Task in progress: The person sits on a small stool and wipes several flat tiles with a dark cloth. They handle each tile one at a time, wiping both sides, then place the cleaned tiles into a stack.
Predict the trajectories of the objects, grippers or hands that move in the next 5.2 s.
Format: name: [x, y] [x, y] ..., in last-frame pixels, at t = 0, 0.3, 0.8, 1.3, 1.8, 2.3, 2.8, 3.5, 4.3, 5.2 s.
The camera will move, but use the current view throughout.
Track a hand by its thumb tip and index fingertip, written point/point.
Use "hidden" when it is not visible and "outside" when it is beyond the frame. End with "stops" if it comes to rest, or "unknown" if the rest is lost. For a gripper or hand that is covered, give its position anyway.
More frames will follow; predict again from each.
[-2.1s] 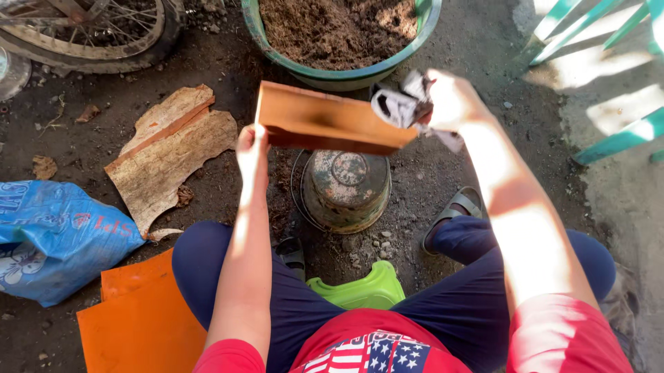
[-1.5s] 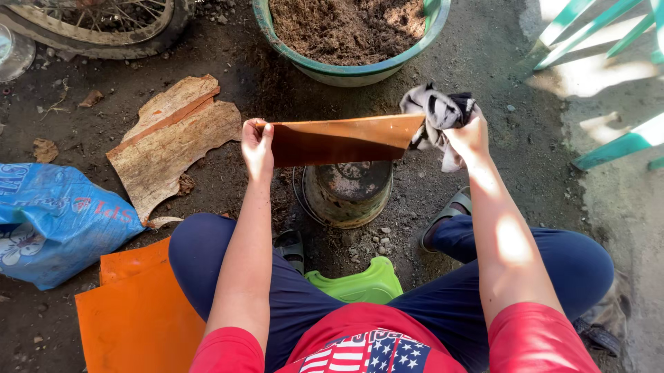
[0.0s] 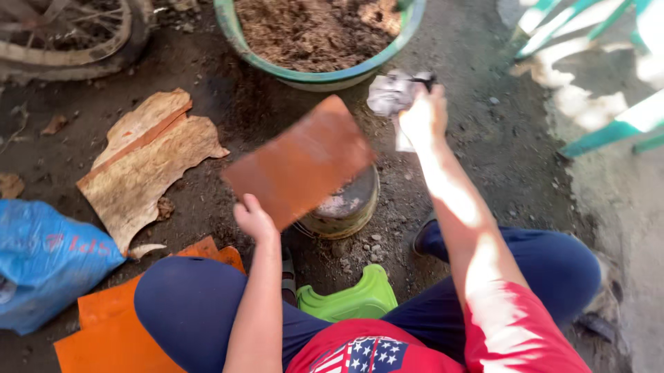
small brown tile: [299, 164] [180, 115] [349, 124] [420, 29] [369, 84] [381, 70] [381, 91] [361, 86] [315, 129] [346, 106]
dark cloth: [397, 96] [326, 164] [336, 179] stops
left hand: [245, 194]/[251, 200] [153, 210]/[155, 201] [279, 185]/[285, 179] [286, 179]/[270, 173] [303, 180]/[286, 170] [305, 181]/[291, 172] [308, 183]/[293, 171] [323, 173]/[316, 172] [314, 115]/[315, 110] [181, 140]/[163, 117]
right hand: [407, 104]/[419, 98] [324, 195]/[314, 158] [357, 159]/[353, 152] [401, 96]/[405, 93] [376, 133]/[379, 127] [386, 115]/[391, 99] [384, 134]/[387, 119] [373, 149]/[372, 135] [355, 171]/[358, 165] [356, 159]/[356, 151]

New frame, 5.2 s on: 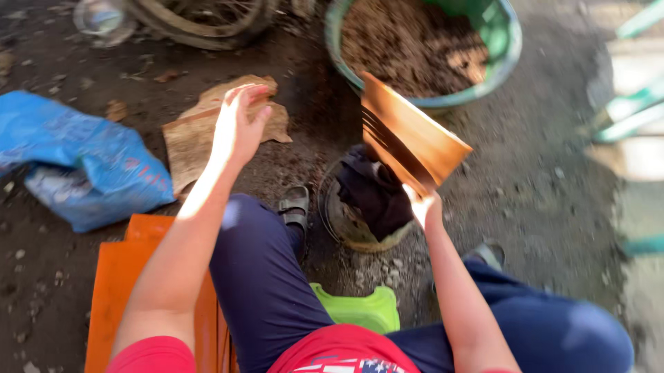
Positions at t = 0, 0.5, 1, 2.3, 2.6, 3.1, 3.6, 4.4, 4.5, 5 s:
small brown tile: [410, 135] [407, 125] [470, 130] [506, 205] stops
dark cloth: [373, 195] [373, 195] [373, 195] [385, 179] [377, 174] [378, 178] [376, 177] [376, 177] [378, 178] [389, 162]
large orange tile with a wood-grain face: [130, 300] [130, 300] [130, 300] [130, 300] [130, 300] [130, 300] [153, 341] [138, 345] [133, 338] [57, 314]
left hand: [269, 110]/[264, 88] [352, 134]/[351, 99] [366, 196]/[386, 171] [345, 180]/[361, 169] [334, 166]/[346, 139] [122, 367]/outside outside outside outside [47, 371]/[53, 351]
right hand: [404, 182]/[407, 175] [426, 183]/[434, 174] [455, 181]/[458, 178] [402, 206]/[422, 175] [363, 209]/[369, 184] [381, 197]/[381, 177] [383, 196]/[381, 178] [378, 201]/[375, 182] [378, 203]/[375, 183] [417, 178]/[415, 160]

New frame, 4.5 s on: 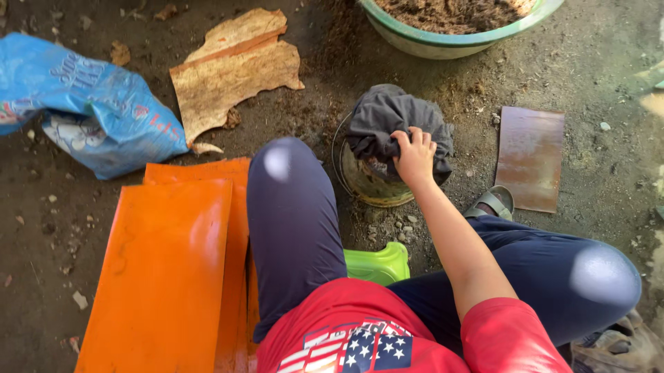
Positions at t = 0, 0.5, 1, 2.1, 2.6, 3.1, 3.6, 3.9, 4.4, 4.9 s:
dark cloth: [398, 130] [409, 111] [516, 134] [368, 126] [499, 114] [457, 156] [395, 143] [515, 132] [416, 80] [543, 113]
large orange tile with a wood-grain face: [158, 282] [142, 304] [191, 124] [404, 131] [399, 129] [399, 132] [403, 132] [401, 132] [410, 134] [408, 130]
left hand: [143, 362]/[150, 349] [84, 308]/[87, 290] [73, 141]/[73, 121] [300, 142]/[287, 135] [299, 142]/[286, 140] [301, 132]/[289, 130] [301, 133]/[289, 131] [303, 134]/[291, 131] [293, 144]/[279, 143] [294, 138]/[283, 137]
right hand: [397, 157]/[395, 135] [442, 130]/[441, 110] [550, 128]/[572, 119] [327, 150]/[331, 121] [477, 111]/[494, 93] [438, 174]/[448, 149] [383, 155]/[375, 132] [507, 115]/[523, 88] [398, 90]/[391, 68] [559, 89]/[573, 87]

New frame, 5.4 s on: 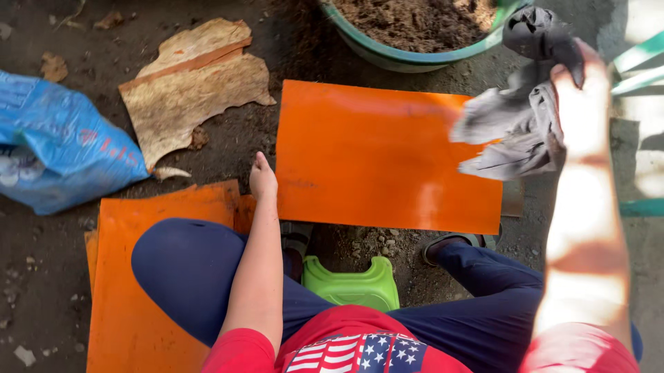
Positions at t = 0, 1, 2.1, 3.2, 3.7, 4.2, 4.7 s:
dark cloth: [522, 104] [330, 107] [551, 160] [326, 183] [335, 123] [331, 104] [399, 69]
large orange tile with a wood-grain face: [390, 155] [398, 161] [402, 153] [402, 153] [405, 154] [405, 164] [402, 159]
left hand: [259, 150]/[262, 158] [247, 200]/[271, 186] [231, 176]/[246, 175] [239, 175]/[283, 164] [254, 192]/[273, 183] [278, 199]/[280, 193] [277, 179]/[260, 174]
right hand: [555, 76]/[567, 50] [316, 109]/[302, 77] [520, 152]/[524, 149] [307, 199]/[296, 198] [331, 144]/[305, 129] [310, 104]/[295, 93] [378, 70]/[375, 60]

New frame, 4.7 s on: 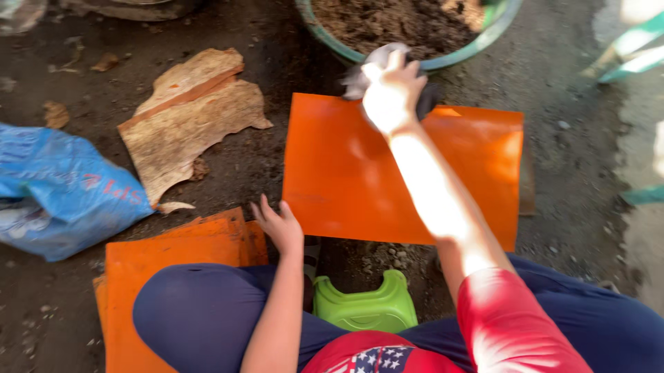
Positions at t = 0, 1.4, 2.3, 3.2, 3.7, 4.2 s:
dark cloth: [389, 81] [367, 187] [542, 179] [599, 106] [599, 122] [544, 206]
large orange tile with a wood-grain face: [403, 171] [386, 170] [391, 168] [408, 86] [429, 91] [397, 171]
left hand: [279, 203]/[261, 198] [270, 175]/[276, 187] [277, 159]/[267, 161] [223, 29]/[219, 45] [241, 76]/[239, 64] [270, 192]/[285, 185]
right hand: [367, 85]/[364, 75] [362, 199]/[367, 167] [563, 178]/[578, 171] [597, 100]/[644, 77] [579, 125]/[617, 102] [504, 195]/[526, 176]

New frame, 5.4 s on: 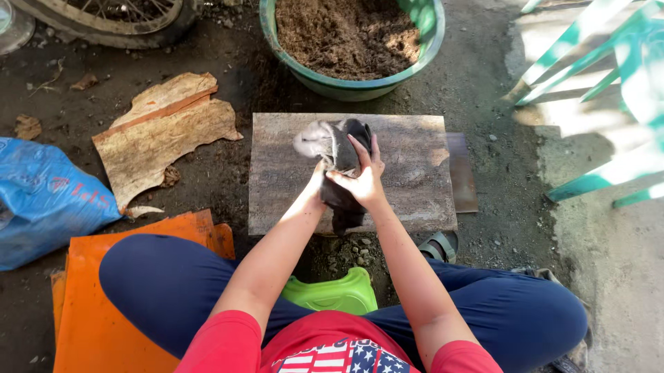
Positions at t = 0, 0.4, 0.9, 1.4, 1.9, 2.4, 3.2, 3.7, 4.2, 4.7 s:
small brown tile: [462, 173] [462, 173] [462, 173] [462, 173] [462, 173] [462, 173] [462, 173] [462, 173] [439, 181] [458, 148]
dark cloth: [338, 164] [362, 163] [326, 158] [352, 129] [409, 130] [344, 165] stops
large orange tile with a wood-grain face: [351, 173] [351, 173] [354, 180] [351, 183] [331, 193] [328, 186] [316, 196] [318, 195] [323, 193] [333, 183]
left hand: [332, 149]/[352, 147] [260, 153]/[256, 140] [260, 184]/[258, 185] [255, 187]/[252, 189] [243, 192]/[239, 192] [232, 189]/[227, 190] [218, 193]/[216, 194] [218, 193]/[216, 194] [222, 193]/[221, 193] [243, 179]/[239, 181]
right hand: [332, 175]/[355, 139] [360, 152]/[369, 125] [340, 173]/[335, 166] [350, 145]/[344, 134] [404, 140]/[393, 128] [445, 149]/[448, 141] [437, 222]/[469, 215] [423, 217]/[462, 199] [444, 206]/[453, 202] [484, 165]/[491, 166]

